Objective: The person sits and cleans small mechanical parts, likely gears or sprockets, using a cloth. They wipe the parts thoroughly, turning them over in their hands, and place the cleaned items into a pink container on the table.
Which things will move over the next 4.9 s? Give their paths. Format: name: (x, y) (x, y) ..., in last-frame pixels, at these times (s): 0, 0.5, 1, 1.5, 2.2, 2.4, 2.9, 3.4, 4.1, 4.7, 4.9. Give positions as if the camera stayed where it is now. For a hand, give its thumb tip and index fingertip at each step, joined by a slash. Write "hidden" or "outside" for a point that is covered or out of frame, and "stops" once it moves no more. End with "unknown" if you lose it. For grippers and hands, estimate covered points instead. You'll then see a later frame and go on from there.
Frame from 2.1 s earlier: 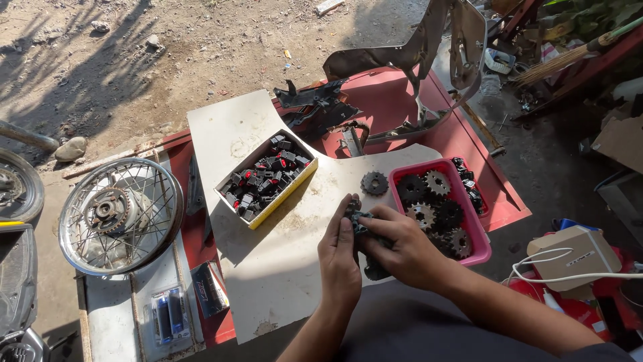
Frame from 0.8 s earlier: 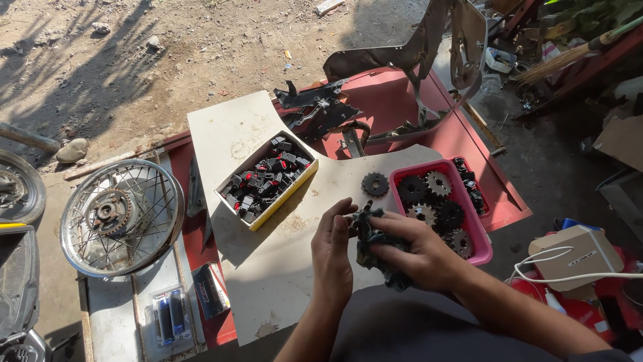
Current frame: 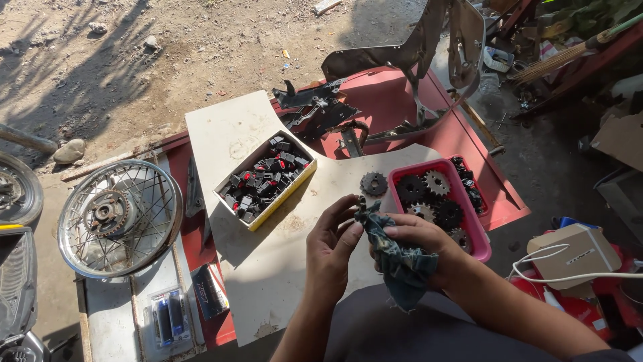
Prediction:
dark teal cleaning cloth: (400, 261) (389, 259) (400, 261) (409, 252) (417, 252) (391, 255) (342, 223) (342, 219) (345, 222) (338, 219) (344, 214)
small metal sprocket: (362, 211) (359, 217) (361, 216) (370, 204) (374, 200) (357, 215) (333, 218) hidden hidden hidden hidden
left hand: (358, 230)/(357, 199) (348, 217)/(350, 199) (360, 245)/(350, 193) (358, 228)/(348, 190) (365, 235)/(351, 186) (339, 208)/(354, 182) (314, 205)/(351, 191) (312, 213)/(338, 202) (316, 209)/(350, 196) (314, 208)/(349, 192) (318, 212)/(349, 193)
right hand: (392, 233)/(365, 224) (382, 243)/(362, 233) (391, 231)/(370, 230) (404, 219)/(383, 219) (405, 214)/(389, 214) (385, 234)/(368, 229) (352, 248)/(339, 229) (355, 243)/(342, 217) (357, 233)/(346, 217) (343, 240)/(336, 227) (354, 224)/(348, 213)

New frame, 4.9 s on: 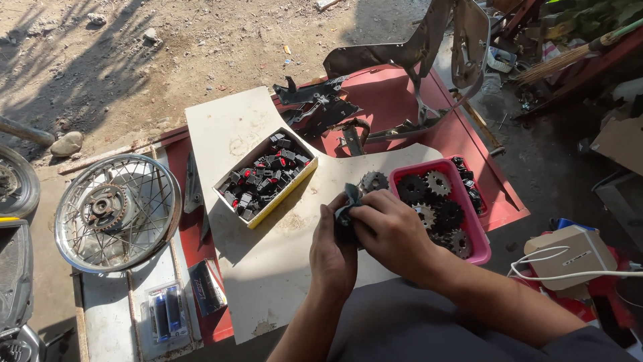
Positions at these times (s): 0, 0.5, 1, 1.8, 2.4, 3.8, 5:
dark teal cleaning cloth: (347, 213) (360, 246) (389, 265) (415, 252) (405, 253) (358, 217) (354, 221)
small metal sprocket: hidden (333, 222) (355, 215) (375, 201) (366, 203) hidden hidden
left hand: (320, 210)/(351, 192) (310, 215)/(348, 190) (356, 218)/(353, 187) (357, 233)/(344, 190) (351, 222)/(344, 185) (331, 210)/(367, 203) (323, 206)/(356, 189)
right hand: (356, 224)/(351, 213) (360, 252)/(342, 226) (377, 240)/(353, 224) (410, 216)/(382, 215) (401, 220)/(373, 217) (361, 216)/(355, 203) (354, 224)/(340, 214)

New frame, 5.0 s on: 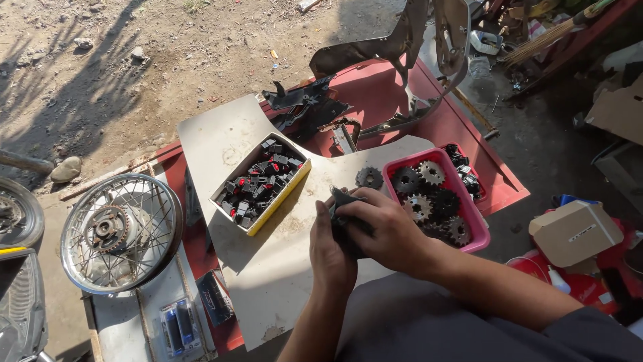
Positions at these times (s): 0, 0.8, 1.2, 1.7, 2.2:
right hand: (347, 222)/(332, 212) (336, 220)/(324, 212) (347, 216)/(340, 204) (340, 240)/(332, 229) (344, 229)/(336, 220)

